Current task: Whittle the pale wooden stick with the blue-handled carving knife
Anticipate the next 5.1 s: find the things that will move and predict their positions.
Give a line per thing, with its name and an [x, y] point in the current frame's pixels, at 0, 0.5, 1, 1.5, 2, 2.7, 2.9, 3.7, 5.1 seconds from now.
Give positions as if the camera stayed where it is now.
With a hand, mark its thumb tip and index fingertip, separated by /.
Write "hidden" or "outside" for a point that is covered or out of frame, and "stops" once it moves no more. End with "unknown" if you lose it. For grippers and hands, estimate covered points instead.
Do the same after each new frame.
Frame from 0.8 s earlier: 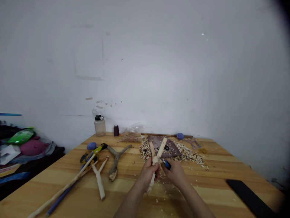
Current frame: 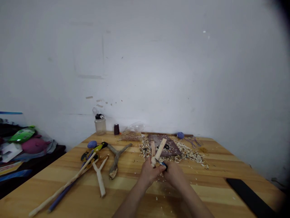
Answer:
left hand: [163, 167]/[156, 163] [163, 166]/[154, 159] [157, 161]/[156, 161] [159, 165]/[158, 161] [163, 163]/[158, 160] stops
right hand: [165, 169]/[162, 170] [161, 170]/[158, 172] [166, 165]/[165, 165] [167, 165]/[166, 165] [167, 164]/[166, 165] stops

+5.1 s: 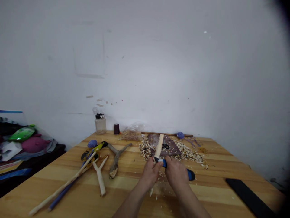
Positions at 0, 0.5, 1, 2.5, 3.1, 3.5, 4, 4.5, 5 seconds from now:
right hand: [169, 163]/[167, 163] [169, 163]/[167, 164] [167, 163]/[166, 163] [167, 164]/[165, 164] [168, 163]/[166, 164] [167, 163]/[166, 163] [168, 162]/[166, 162] [161, 164]/[159, 166] [166, 164]/[163, 162]

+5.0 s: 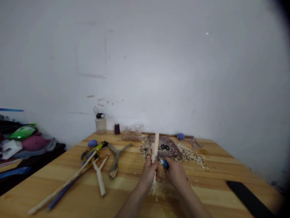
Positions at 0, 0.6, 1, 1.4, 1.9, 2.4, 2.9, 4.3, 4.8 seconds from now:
left hand: [159, 161]/[156, 163] [159, 163]/[158, 164] [162, 166]/[158, 164] [162, 163]/[159, 163] [165, 163]/[161, 165] [165, 163]/[162, 167] [165, 165]/[162, 165] [164, 166]/[161, 163] [163, 165]/[162, 163]

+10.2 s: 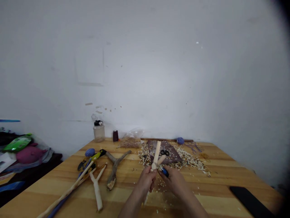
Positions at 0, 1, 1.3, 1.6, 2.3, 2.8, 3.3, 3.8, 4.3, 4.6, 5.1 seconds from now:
blue-handled carving knife: [165, 173] [164, 173] [165, 171] [172, 166] [169, 169] [170, 169] [165, 173] [166, 171] [164, 172] [164, 170] [167, 171]
left hand: [157, 169]/[155, 173] [153, 173]/[153, 171] [153, 173]/[153, 169] [154, 171]/[153, 167] [156, 174]/[155, 165] [157, 174]/[156, 166] [154, 168]/[156, 173] [158, 168]/[155, 169] [158, 168]/[157, 171] [158, 166]/[158, 173] [156, 164]/[158, 173]
right hand: [161, 171]/[162, 175] [159, 171]/[161, 176] [157, 171]/[161, 179] [163, 164]/[163, 168] [162, 169]/[163, 174] [165, 169]/[162, 169] [166, 175]/[165, 174] [168, 174]/[166, 174] [168, 174]/[165, 173] [168, 171]/[165, 171] [164, 170]/[162, 170]

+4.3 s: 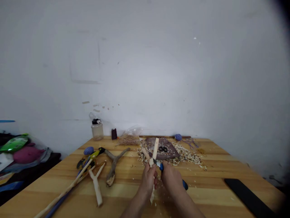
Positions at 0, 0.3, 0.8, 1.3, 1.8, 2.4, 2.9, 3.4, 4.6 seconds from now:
left hand: [156, 164]/[155, 167] [156, 162]/[156, 168] [154, 160]/[156, 168] [154, 161]/[155, 166] [154, 161]/[157, 168] [155, 162]/[153, 165] [155, 165]/[156, 168] [153, 170]/[153, 169] [154, 170]/[154, 170]
right hand: [166, 169]/[163, 169] [165, 166]/[163, 167] [162, 166]/[160, 165] [170, 167]/[166, 165] [166, 169]/[161, 166] [161, 165]/[159, 165] [161, 167]/[160, 170] [161, 170]/[160, 174] [161, 171]/[159, 171]

